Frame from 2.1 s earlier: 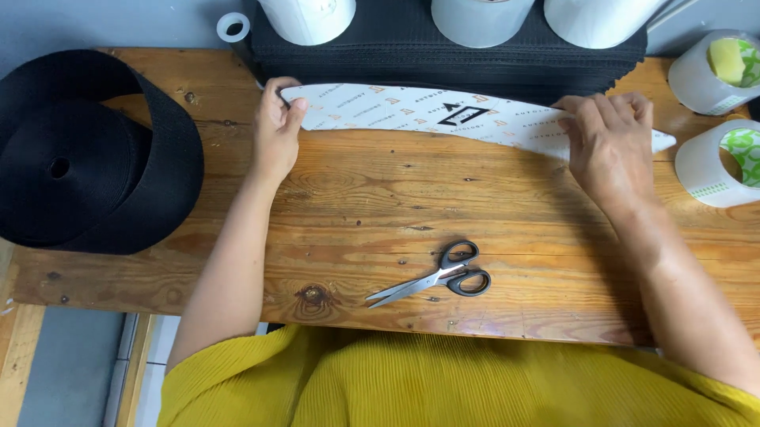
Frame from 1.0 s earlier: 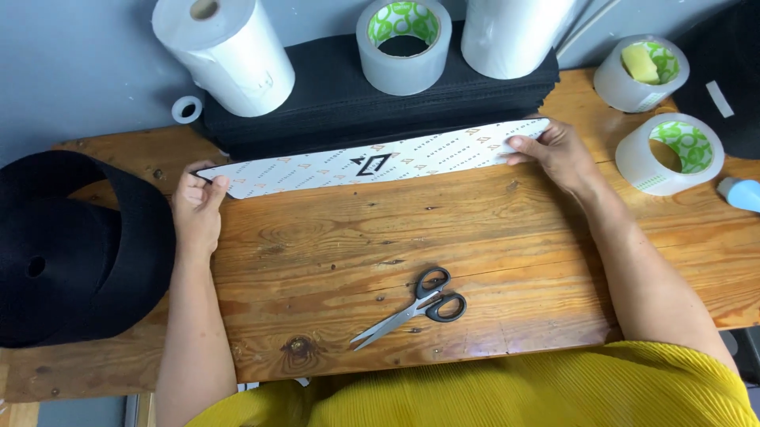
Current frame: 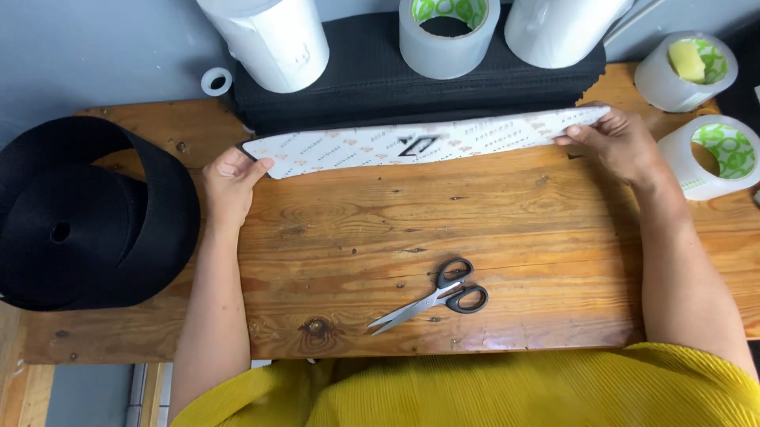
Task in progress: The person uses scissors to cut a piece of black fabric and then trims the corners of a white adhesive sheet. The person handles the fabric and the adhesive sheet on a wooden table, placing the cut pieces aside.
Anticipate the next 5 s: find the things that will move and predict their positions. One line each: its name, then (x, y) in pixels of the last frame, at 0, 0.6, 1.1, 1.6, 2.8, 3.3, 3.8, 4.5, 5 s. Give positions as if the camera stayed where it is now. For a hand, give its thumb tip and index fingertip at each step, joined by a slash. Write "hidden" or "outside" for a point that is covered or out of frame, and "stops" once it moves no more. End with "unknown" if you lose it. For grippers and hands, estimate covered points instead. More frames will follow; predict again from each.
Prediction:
white printed adhesive sheet with black fabric backing: (422, 144) (426, 141) (423, 135) (421, 135) (389, 143) (397, 145) (401, 140) (407, 137) (414, 134)
left hand: (271, 159)/(264, 152) (272, 160)/(265, 168) (270, 158)/(265, 165) (268, 156)/(267, 160) (236, 147)/(239, 152) (244, 149)/(245, 158) (249, 149)/(241, 159) (252, 149)/(242, 160) (255, 147)/(249, 154)
right hand: (568, 129)/(563, 131) (576, 129)/(578, 140) (571, 125)/(574, 138) (570, 127)/(592, 137) (551, 152)/(534, 140) (563, 126)/(565, 139) (564, 121)/(594, 137) (571, 117)/(568, 129) (577, 112)/(580, 126)

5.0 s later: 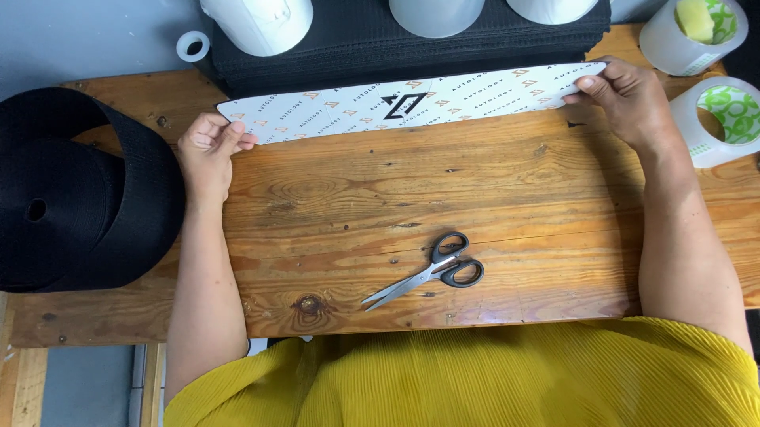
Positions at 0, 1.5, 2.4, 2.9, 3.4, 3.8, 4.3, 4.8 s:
white printed adhesive sheet with black fabric backing: (407, 104) (389, 119) (393, 115) (410, 113) (409, 116) (412, 109) (422, 117) (421, 116)
left hand: (240, 121)/(234, 129) (225, 122)/(222, 119) (227, 122)/(222, 119) (242, 126)/(238, 132) (241, 125)/(237, 130) (245, 129)/(240, 130) (258, 141)/(251, 148) (259, 140)/(250, 145)
right hand: (579, 78)/(582, 93) (562, 112)/(557, 118) (568, 100)/(565, 113) (582, 90)/(588, 102) stops

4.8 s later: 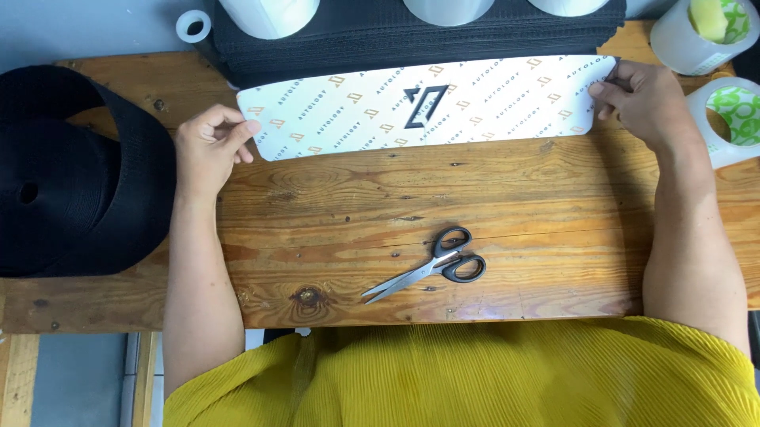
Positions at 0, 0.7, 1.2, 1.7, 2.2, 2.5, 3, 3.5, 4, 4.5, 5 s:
white printed adhesive sheet with black fabric backing: (426, 106) (387, 108) (396, 110) (397, 111) (405, 103) (404, 104) (409, 103) (428, 110) (432, 115) (405, 113) (380, 122)
left hand: (259, 124)/(250, 129) (218, 105)/(218, 109) (227, 109)/(223, 115) (229, 109)/(222, 117) (231, 107)/(222, 115) (232, 107)/(222, 114) (237, 110)/(230, 114) (255, 134)/(246, 136) (262, 141)/(249, 147) (238, 124)/(229, 122) (219, 115)/(219, 118)
right hand: (593, 88)/(592, 94) (569, 113)/(572, 121) (573, 110)/(574, 119) (576, 108)/(577, 120) (583, 90)/(580, 99) (582, 92)/(578, 100) (589, 92)/(583, 99) (595, 82)/(589, 91) (595, 83)/(590, 90) (583, 104)/(581, 100) (565, 125)/(580, 139)

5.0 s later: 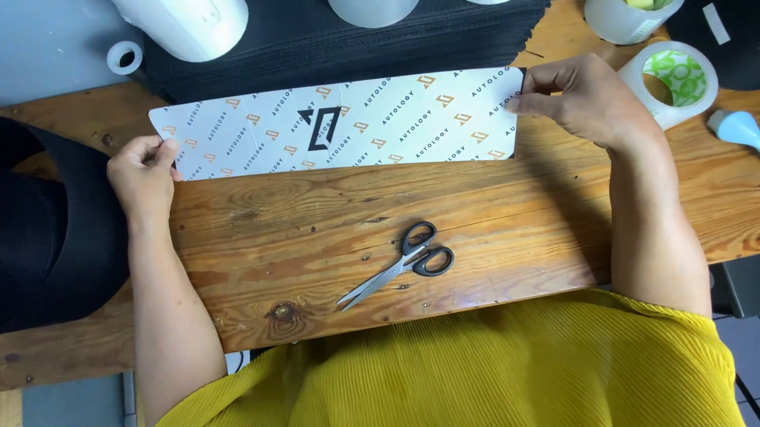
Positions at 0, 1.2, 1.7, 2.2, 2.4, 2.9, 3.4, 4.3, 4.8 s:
white printed adhesive sheet with black fabric backing: (331, 126) (341, 127) (339, 125) (338, 121) (343, 122) (349, 163) (323, 202) (311, 205) (307, 202)
left hand: (172, 140)/(172, 143) (168, 153)/(157, 159) (165, 151)/(155, 156) (165, 147)/(155, 151) (171, 150)/(162, 153) (180, 207)/(181, 218) (163, 253)/(154, 255) (445, 129)/(423, 149) (435, 124)/(412, 148)
right hand: (508, 106)/(524, 117) (515, 96)/(517, 110) (511, 96)/(513, 109) (511, 95)/(511, 106) (516, 93)/(522, 104) (510, 117)/(521, 130) (472, 144)/(492, 153) (451, 151)/(446, 154) (457, 137)/(454, 153)

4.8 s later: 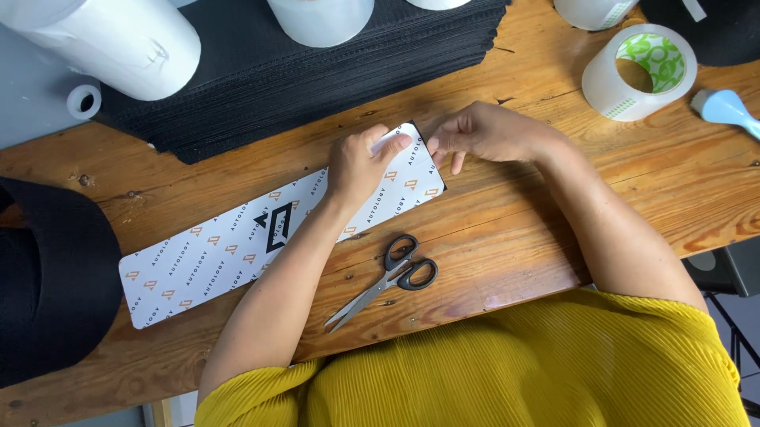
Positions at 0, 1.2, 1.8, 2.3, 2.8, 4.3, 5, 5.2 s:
white printed adhesive sheet with black fabric backing: (284, 225) (277, 226) (273, 221) (270, 216) (271, 224) (270, 215) stops
black-handled scissors: (387, 280) (387, 280) (421, 240) (467, 120) (453, 146) (430, 152) stops
left hand: (406, 134)/(387, 159) (391, 126)/(371, 151) (386, 117)/(366, 142) (380, 114)/(348, 141) (378, 115)/(359, 143) (382, 120)/(371, 140) (382, 114)/(375, 131) (381, 118)/(374, 134)
right hand: (428, 146)/(429, 161) (410, 267)/(404, 248) (435, 225)/(431, 211) (480, 145)/(461, 152) (448, 178)/(468, 169) (426, 189)/(456, 183) (425, 197)/(456, 184) (435, 201)/(455, 182)

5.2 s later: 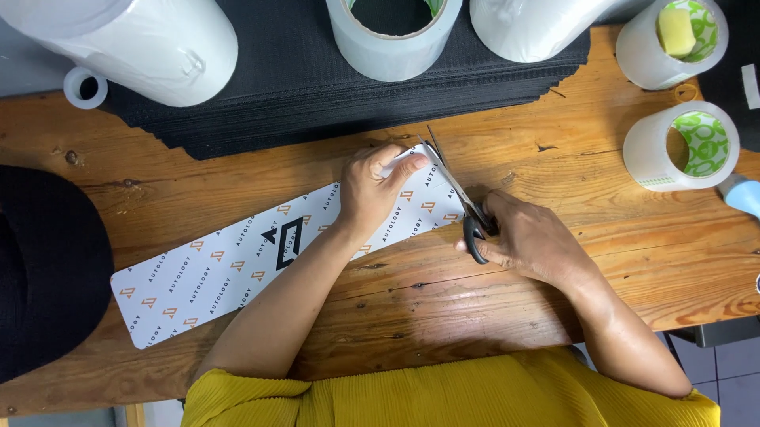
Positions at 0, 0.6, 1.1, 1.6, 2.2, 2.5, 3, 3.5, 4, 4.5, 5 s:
left hand: (425, 160)/(411, 170) (426, 159)/(412, 168) (423, 157)/(411, 168) (426, 162)/(413, 172) (424, 164)/(412, 174) (423, 163)/(412, 174) (428, 171)/(417, 178) (427, 170)/(416, 178) (431, 173)/(418, 180) stops
right hand: (461, 249)/(482, 228) (462, 249)/(486, 230) (463, 240)/(486, 230) (470, 241)/(483, 226) (462, 243)/(488, 227) (465, 240)/(489, 226) (467, 235)/(485, 219) (463, 241)/(486, 221) (464, 234)/(486, 220) (461, 237)/(487, 220) (463, 229)/(484, 215)

